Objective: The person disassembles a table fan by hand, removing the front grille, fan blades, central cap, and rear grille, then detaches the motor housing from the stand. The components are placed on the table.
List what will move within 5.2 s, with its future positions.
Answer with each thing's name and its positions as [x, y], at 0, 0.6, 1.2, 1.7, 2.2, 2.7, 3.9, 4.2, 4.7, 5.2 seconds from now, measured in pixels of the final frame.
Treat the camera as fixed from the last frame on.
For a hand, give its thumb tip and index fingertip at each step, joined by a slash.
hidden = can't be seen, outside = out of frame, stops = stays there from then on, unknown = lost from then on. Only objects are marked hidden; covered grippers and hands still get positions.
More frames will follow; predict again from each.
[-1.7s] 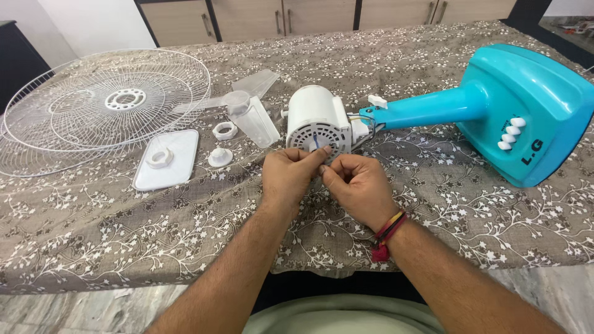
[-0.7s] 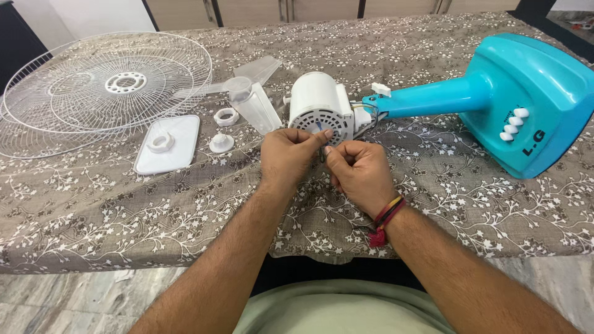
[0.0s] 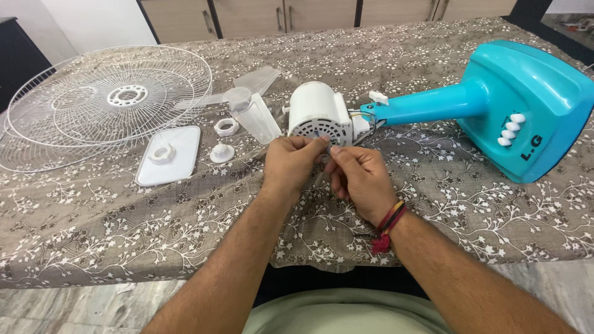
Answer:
left hand: [326, 137]/[324, 153] [327, 146]/[319, 157] [325, 138]/[321, 153] [327, 141]/[322, 152] [327, 141]/[315, 159] [325, 142]/[318, 156] [328, 149]/[319, 163] stops
right hand: [336, 151]/[331, 173] [324, 164]/[333, 178] [322, 165]/[327, 179] [324, 162]/[330, 175] [325, 163]/[329, 177] [324, 164]/[328, 179] [325, 169]/[331, 180] stops

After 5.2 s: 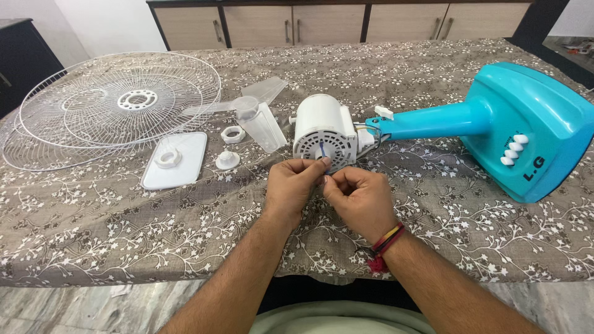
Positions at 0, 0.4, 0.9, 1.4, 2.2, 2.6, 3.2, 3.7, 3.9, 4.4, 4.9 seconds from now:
thin blue wire: [323, 151] [322, 152] [324, 152] [323, 154] [324, 151] [328, 154] [338, 150] [339, 149] [337, 144] [330, 137] [325, 139]
left hand: [327, 162]/[325, 171] [330, 163]/[322, 175] [329, 164]/[324, 173] [326, 164]/[323, 173] [324, 162]/[323, 172] [326, 164]/[325, 166] [317, 161]/[315, 149] stops
right hand: [327, 182]/[328, 189] [328, 181]/[332, 188] [327, 182]/[331, 193] [326, 184]/[329, 192] [325, 180]/[329, 192] [338, 173]/[338, 180] [353, 161]/[353, 159] [353, 156]/[354, 153] [356, 150]/[353, 143] [345, 136]/[342, 131] [334, 135]/[334, 133]

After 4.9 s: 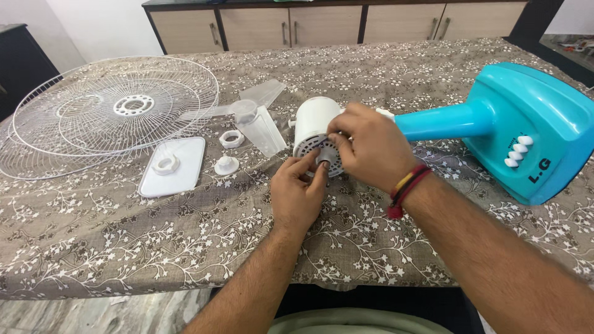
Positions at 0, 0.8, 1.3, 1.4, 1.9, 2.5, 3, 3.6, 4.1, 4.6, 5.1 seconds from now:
thin blue wire: [326, 142] [334, 153] [333, 154] [332, 153] [332, 150] [343, 150] [340, 161] stops
left hand: [324, 166]/[320, 149] [324, 165]/[319, 146] [324, 165]/[319, 146] [323, 165]/[318, 146] [323, 164]/[317, 146] [324, 164]/[318, 158] [328, 164]/[320, 154] [326, 164]/[320, 156] [323, 162]/[311, 159] [337, 162]/[316, 171] [340, 164]/[317, 165]
right hand: [335, 138]/[335, 136] [346, 162]/[345, 155] [345, 164]/[344, 156] [345, 165]/[344, 156] [345, 154]/[340, 146] [354, 163]/[352, 160] [343, 178]/[343, 179] [343, 178]/[344, 174] [340, 177]/[342, 178] [339, 173]/[343, 178] [340, 178]/[356, 175]

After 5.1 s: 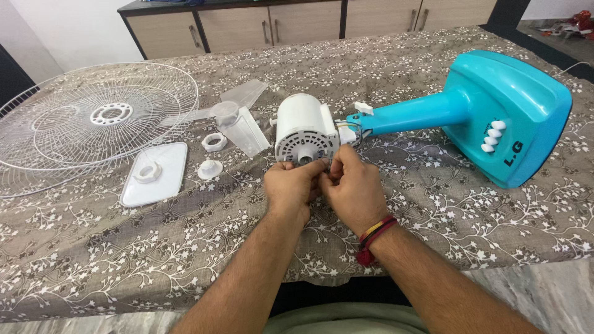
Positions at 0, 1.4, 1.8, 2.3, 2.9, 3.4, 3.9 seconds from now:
right hand: [323, 175]/[338, 171] [325, 175]/[324, 181] [323, 175]/[322, 182] [322, 174]/[329, 181] [322, 173]/[325, 176] stops

